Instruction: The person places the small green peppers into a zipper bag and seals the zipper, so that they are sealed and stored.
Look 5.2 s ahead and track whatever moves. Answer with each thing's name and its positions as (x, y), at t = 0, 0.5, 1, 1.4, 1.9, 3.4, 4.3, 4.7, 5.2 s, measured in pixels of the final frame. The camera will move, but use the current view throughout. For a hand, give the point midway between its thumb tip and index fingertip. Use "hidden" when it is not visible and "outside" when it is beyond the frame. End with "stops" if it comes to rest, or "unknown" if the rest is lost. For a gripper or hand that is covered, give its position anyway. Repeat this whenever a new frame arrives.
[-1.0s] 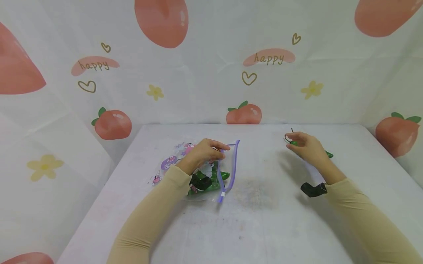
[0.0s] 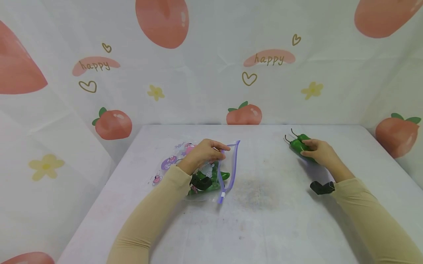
small green pepper: (303, 151) (302, 150) (302, 151) (299, 149) (293, 148) (264, 165) (251, 177) (246, 179) (239, 180)
right hand: (302, 148) (304, 149) (302, 150) (299, 148) (293, 147) (263, 166) (248, 179) (244, 182) (240, 183)

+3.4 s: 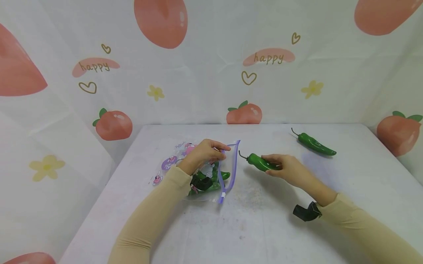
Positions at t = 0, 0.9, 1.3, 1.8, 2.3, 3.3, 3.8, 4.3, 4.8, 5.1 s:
small green pepper: (264, 165) (250, 177) (246, 179) (239, 180) (237, 179) (228, 180) (222, 182) (215, 185) stops
right hand: (263, 166) (248, 178) (244, 181) (240, 182) (239, 181) (236, 178) (236, 177) (231, 179) (230, 184) (229, 183)

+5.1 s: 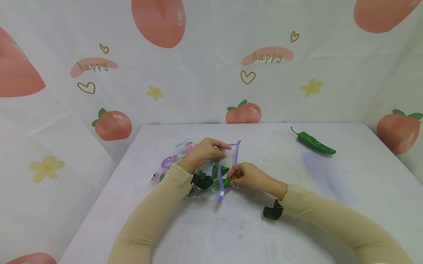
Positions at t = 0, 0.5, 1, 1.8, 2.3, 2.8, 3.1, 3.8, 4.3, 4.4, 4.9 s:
small green pepper: (315, 144) (315, 144) (315, 144) (315, 144) (315, 144) (308, 144) (308, 143) (308, 142) (308, 141) (308, 140) (303, 137)
right hand: (229, 183) (231, 174) (247, 154) (292, 127) (308, 129) (313, 137) (313, 142) (315, 144) (314, 143) (314, 142) (309, 140)

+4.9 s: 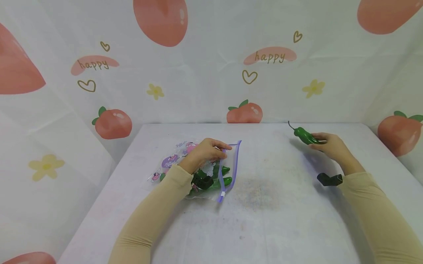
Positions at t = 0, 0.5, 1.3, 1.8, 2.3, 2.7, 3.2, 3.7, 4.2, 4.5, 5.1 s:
small green pepper: (309, 139) (303, 138) (285, 146) (272, 157) (259, 167) (252, 172) (248, 175) (244, 176) (241, 176) (240, 177) (233, 177)
right hand: (310, 141) (304, 140) (287, 148) (274, 159) (261, 169) (254, 174) (248, 177) (244, 178) (244, 178) (246, 179) (243, 176)

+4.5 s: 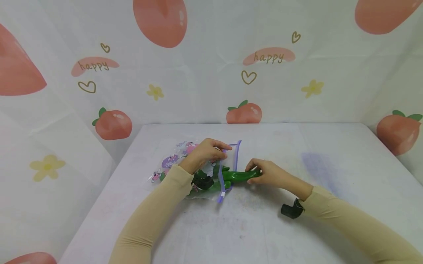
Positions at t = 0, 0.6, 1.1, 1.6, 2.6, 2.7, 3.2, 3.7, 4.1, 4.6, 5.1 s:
small green pepper: (240, 176) (233, 176) (225, 175) (218, 176) stops
left hand: (228, 153) (228, 153) (228, 153) (227, 153) (228, 154) (228, 153) (228, 153) (228, 153) (229, 153) (225, 169) (228, 220)
right hand: (246, 178) (242, 176) (237, 174) (232, 176) (232, 175) (233, 174) (232, 191) (222, 205) (221, 199) (226, 196) (229, 194)

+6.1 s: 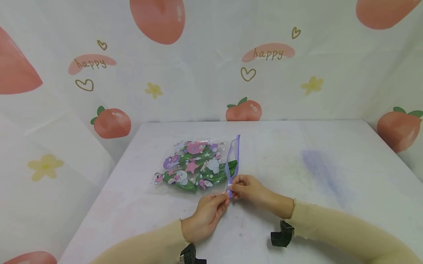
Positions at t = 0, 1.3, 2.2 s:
clear printed zipper bag with purple zip: (197, 166) (201, 167) (205, 169)
left hand: (227, 197) (232, 199) (244, 211)
right hand: (228, 190) (241, 148) (243, 142)

